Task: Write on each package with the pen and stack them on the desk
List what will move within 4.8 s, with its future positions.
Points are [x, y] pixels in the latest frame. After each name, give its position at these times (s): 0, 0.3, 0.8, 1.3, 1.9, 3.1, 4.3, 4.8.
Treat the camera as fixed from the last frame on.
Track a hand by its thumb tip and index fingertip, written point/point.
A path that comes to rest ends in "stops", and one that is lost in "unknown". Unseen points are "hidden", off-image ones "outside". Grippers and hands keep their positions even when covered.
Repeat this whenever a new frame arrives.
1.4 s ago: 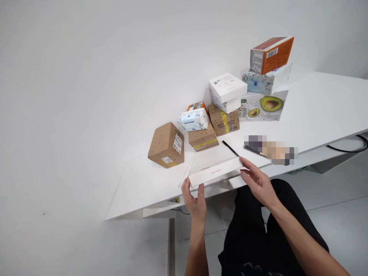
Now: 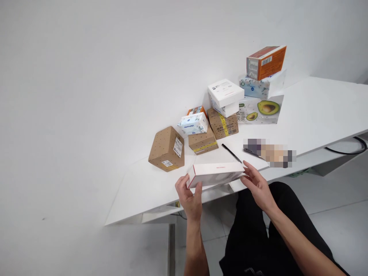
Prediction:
flat white power bank box: [215, 174] [214, 173] [215, 172] [214, 173] [215, 176] [207, 175] [204, 164] [204, 164]
black pen: [232, 153] [232, 153] [232, 153] [232, 153] [232, 153] [232, 153] [233, 164] [228, 166]
left hand: [198, 183]/[188, 176] [192, 183]/[188, 176] [184, 185]/[188, 174] [183, 185]/[187, 176] [184, 185]/[191, 180] [196, 182]/[192, 175] [213, 170]/[206, 163] [214, 170]/[208, 163]
right hand: [242, 176]/[243, 161] [245, 178]/[246, 160] [247, 177]/[240, 164] [240, 184]/[238, 163] [243, 176]/[241, 169] [227, 180]/[227, 167] [232, 165]/[230, 164] [224, 167]/[223, 167]

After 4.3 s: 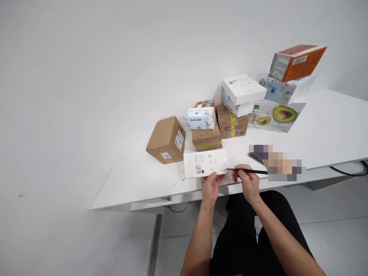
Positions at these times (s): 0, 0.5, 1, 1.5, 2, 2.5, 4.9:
black pen: [247, 171] [238, 171] [238, 171] [244, 164] [233, 156] [234, 160] [234, 160]
smartphone with picture case: [276, 163] [276, 163] [276, 163] [276, 163] [276, 163] [273, 161] [229, 197]
right hand: [239, 170]/[237, 168] [229, 170]/[226, 169] [227, 169]/[224, 170] [238, 163]/[234, 164] [232, 161]/[235, 160] [267, 165]/[270, 155] [232, 183]/[214, 181]

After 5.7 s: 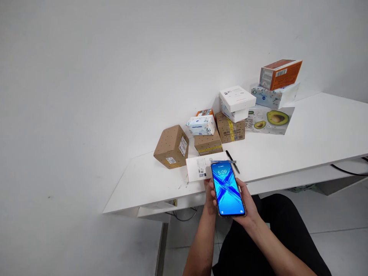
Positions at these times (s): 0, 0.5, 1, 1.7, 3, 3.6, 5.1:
flat white power bank box: hidden [208, 167] [180, 145] [197, 111] stops
large dotted brown cardboard box: [171, 147] [171, 147] [171, 147] [171, 147] [196, 196] [213, 184] [212, 175]
smartphone with picture case: [228, 189] [262, 161] [270, 160] [273, 164] stops
right hand: [232, 179]/[215, 178] [258, 166]/[262, 157] [255, 163]/[259, 156] [241, 164]/[239, 166] [231, 182]/[230, 165] [249, 185]/[247, 169] [245, 184]/[245, 165]

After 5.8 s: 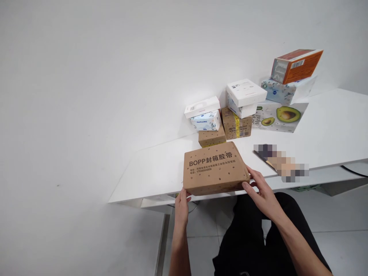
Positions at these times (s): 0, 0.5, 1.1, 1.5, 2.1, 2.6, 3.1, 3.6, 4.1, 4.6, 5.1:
large dotted brown cardboard box: [216, 169] [215, 168] [211, 167] [210, 165] [211, 164] [213, 167] [216, 168] [215, 166] [215, 160] [215, 158] [216, 156]
black pen: [250, 154] [250, 154] [250, 154] [250, 154] [250, 154] [250, 154] [250, 154] [250, 154] [250, 154] [269, 148] [294, 141]
left hand: [183, 188]/[191, 189] [183, 188]/[189, 187] [176, 190]/[179, 184] [200, 192]/[191, 181] [198, 190]/[190, 180] [184, 189]/[175, 179] [188, 189]/[180, 177] [189, 184]/[182, 173] [193, 176]/[189, 166] [208, 179]/[208, 171] [211, 170]/[212, 165]
right hand: [245, 182]/[246, 163] [245, 182]/[245, 163] [240, 184]/[243, 164] [236, 190]/[233, 184] [238, 189]/[233, 184] [245, 189]/[243, 173] [251, 183]/[252, 162] [245, 179]/[246, 164] [250, 166]/[246, 157] [250, 160]/[250, 162] [271, 144]/[275, 146]

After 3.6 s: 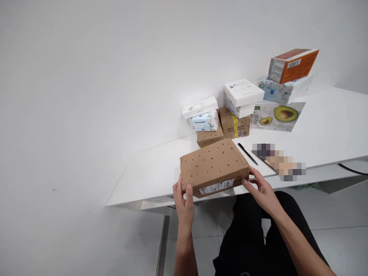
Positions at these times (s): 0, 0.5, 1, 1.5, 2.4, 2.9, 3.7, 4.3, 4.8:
large dotted brown cardboard box: [214, 167] [214, 161] [214, 159] stops
black pen: [248, 154] [248, 154] [264, 149] [290, 141] [234, 132] [231, 132] [246, 159] [245, 163] [245, 163]
smartphone with picture case: [278, 162] [278, 162] [278, 162] [278, 162] [278, 162] [278, 162] [278, 162] [274, 158] [299, 169]
left hand: [188, 185]/[181, 174] [192, 177]/[188, 168] [207, 180]/[206, 172] [210, 171]/[210, 166] stops
right hand: [244, 179]/[245, 164] [248, 166]/[245, 158] [249, 160]/[249, 162] [270, 144]/[274, 146] [230, 141]/[229, 143] [231, 142]/[229, 143] [247, 161]/[248, 163] [264, 161]/[271, 153] [308, 161]/[287, 155]

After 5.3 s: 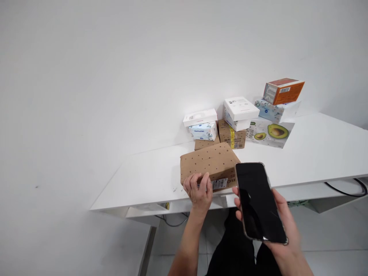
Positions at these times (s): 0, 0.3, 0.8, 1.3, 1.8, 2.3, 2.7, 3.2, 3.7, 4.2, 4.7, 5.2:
flat white power bank box: [200, 117] [200, 117] [200, 117] [200, 117] [200, 117] [200, 117] [200, 117] [200, 117] [200, 117] [198, 117] [221, 185] [222, 187]
large dotted brown cardboard box: [210, 167] [209, 166] [208, 165] [208, 166] [208, 166] [202, 168] [175, 171] [168, 152] [170, 144] stops
smartphone with picture case: [260, 203] [232, 196] [229, 186] [229, 186] [232, 186] [282, 165] [271, 172] stops
left hand: [207, 180]/[208, 174] [207, 181]/[208, 174] [207, 181]/[208, 174] [208, 182]/[208, 174] [206, 180]/[208, 174] [197, 178]/[196, 174] [168, 180]/[165, 176] [163, 155]/[160, 153] [178, 136]/[175, 127] [183, 129]/[183, 121] [198, 196]/[201, 187] [196, 195]/[194, 187]
right hand: [268, 188]/[244, 183] [239, 181]/[219, 181] [237, 174]/[217, 175] [235, 174]/[217, 176] [238, 175]/[219, 172] [277, 172]/[281, 163] [265, 174]/[269, 164] [258, 168]/[264, 162] [249, 165]/[247, 166] [250, 165]/[248, 168] stops

